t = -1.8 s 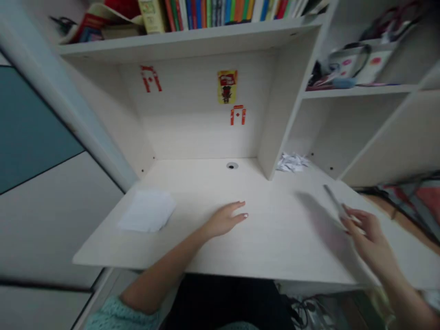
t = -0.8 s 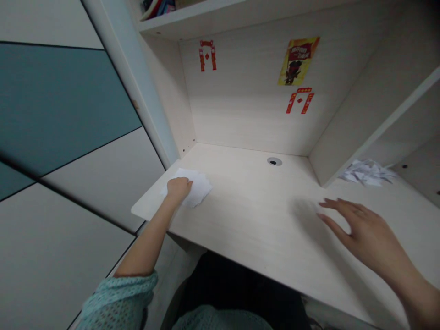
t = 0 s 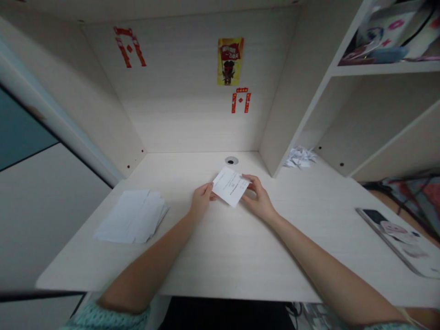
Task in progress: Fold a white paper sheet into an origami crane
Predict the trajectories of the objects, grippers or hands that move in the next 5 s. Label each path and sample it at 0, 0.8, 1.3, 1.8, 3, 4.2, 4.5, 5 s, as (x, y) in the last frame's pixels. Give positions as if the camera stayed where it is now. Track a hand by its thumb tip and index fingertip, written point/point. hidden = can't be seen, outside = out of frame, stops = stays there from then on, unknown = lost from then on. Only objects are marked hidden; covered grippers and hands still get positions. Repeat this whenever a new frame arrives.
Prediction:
white paper sheet: (230, 186) (232, 188) (231, 198) (229, 196) (228, 197) (228, 192) (230, 194) (232, 195)
left hand: (215, 185)/(219, 186) (226, 191)/(222, 179) (229, 194)/(229, 189) (226, 192)/(223, 184) (224, 192)/(222, 184) (221, 188)/(220, 183) (226, 192)/(227, 192) (227, 192)/(225, 198)
right hand: (239, 195)/(241, 177) (238, 194)/(241, 198) (237, 195)/(237, 186) (234, 197)/(234, 190) (234, 198)/(234, 190) (245, 186)/(241, 195) (246, 185)/(242, 195) (238, 190)/(237, 201)

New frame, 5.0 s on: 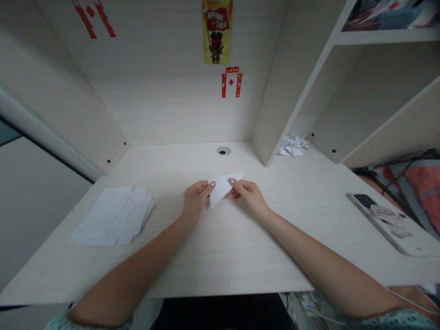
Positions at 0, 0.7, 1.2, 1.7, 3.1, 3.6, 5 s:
white paper sheet: (221, 188) (225, 185) (222, 183) (218, 184) (209, 178) (202, 174) (227, 182)
left hand: (218, 185)/(216, 190) (220, 187)/(215, 195) (217, 185)/(217, 189) (215, 185)/(218, 194) (209, 180)/(206, 191) (201, 175)/(203, 181) (218, 186)/(218, 178)
right hand: (229, 182)/(228, 193) (224, 188)/(226, 200) (223, 189)/(225, 204) (218, 195)/(219, 210) (217, 201)/(222, 210) (222, 198)/(219, 196) (239, 178)/(235, 171)

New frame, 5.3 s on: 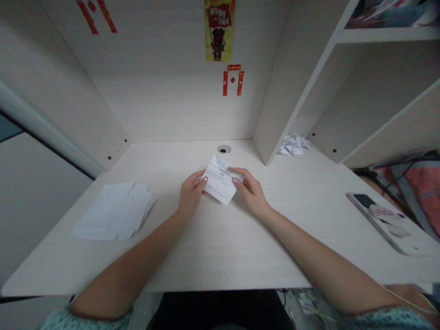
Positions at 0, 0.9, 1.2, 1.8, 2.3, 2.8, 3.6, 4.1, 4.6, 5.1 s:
white paper sheet: (221, 180) (226, 174) (222, 180) (221, 185) (221, 185) (221, 185) (221, 188) (221, 190) (220, 185) (221, 184)
left hand: (210, 178)/(209, 173) (216, 182)/(217, 182) (220, 183)/(218, 177) (217, 183)/(214, 174) (218, 183)/(214, 174) (218, 183)/(214, 174) (217, 182)/(217, 178) (220, 185)/(221, 184) (216, 182)/(218, 184) (217, 182)/(218, 188)

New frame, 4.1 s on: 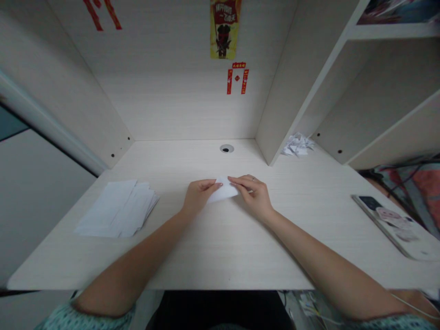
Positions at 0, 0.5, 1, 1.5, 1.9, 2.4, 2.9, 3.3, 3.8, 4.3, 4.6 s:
white paper sheet: (224, 190) (223, 184) (224, 183) (226, 181) (227, 186) (227, 186) (222, 181) (225, 183) (224, 182) (222, 186) (217, 183)
left hand: (223, 185)/(223, 183) (219, 181)/(221, 183) (221, 181)/(221, 187) (227, 186)/(228, 188) (232, 193)/(230, 200) (231, 192)/(229, 199) (226, 187)/(225, 193) (222, 183)/(220, 191) (217, 180)/(214, 193) (222, 184)/(221, 194) (214, 178)/(213, 189)
right hand: (235, 184)/(228, 180) (227, 186)/(231, 193) (227, 185)/(233, 195) (232, 182)/(236, 192) (240, 175)/(243, 185) (241, 174)/(246, 186) (238, 176)/(234, 183) (231, 183)/(234, 193) (229, 184)/(232, 199) (223, 192)/(223, 203) (217, 203)/(219, 212)

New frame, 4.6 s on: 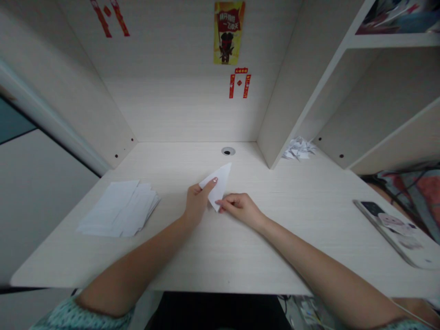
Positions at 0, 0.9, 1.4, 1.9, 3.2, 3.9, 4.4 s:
white paper sheet: (218, 185) (214, 182) (213, 181) (212, 179) (220, 180) (227, 180) (221, 176)
left hand: (215, 180)/(215, 191) (214, 180)/(216, 188) (214, 178)/(216, 186) (211, 178)/(214, 185) (214, 179)/(219, 180) (219, 183)/(220, 178) (209, 181)/(211, 176)
right hand: (218, 205)/(219, 214) (218, 207)/(219, 213) (218, 205)/(220, 212) (219, 207)/(220, 212) (235, 188)/(228, 182) (242, 181)/(243, 172) (231, 192)/(226, 184)

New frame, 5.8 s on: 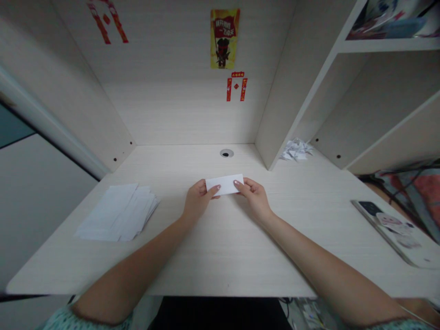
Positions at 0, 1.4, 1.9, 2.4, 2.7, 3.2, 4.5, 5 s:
left hand: (221, 187)/(218, 186) (224, 192)/(223, 194) (223, 194)/(222, 193) (222, 190)/(223, 191) (223, 191)/(224, 191) (223, 190)/(225, 192) (223, 191)/(222, 192) (222, 187)/(221, 191)
right hand: (236, 183)/(233, 184) (236, 183)/(234, 185) (236, 183)/(235, 184) (232, 187)/(231, 186) (227, 191)/(225, 194) (230, 188)/(230, 192) (227, 192)/(226, 196) (232, 185)/(233, 191)

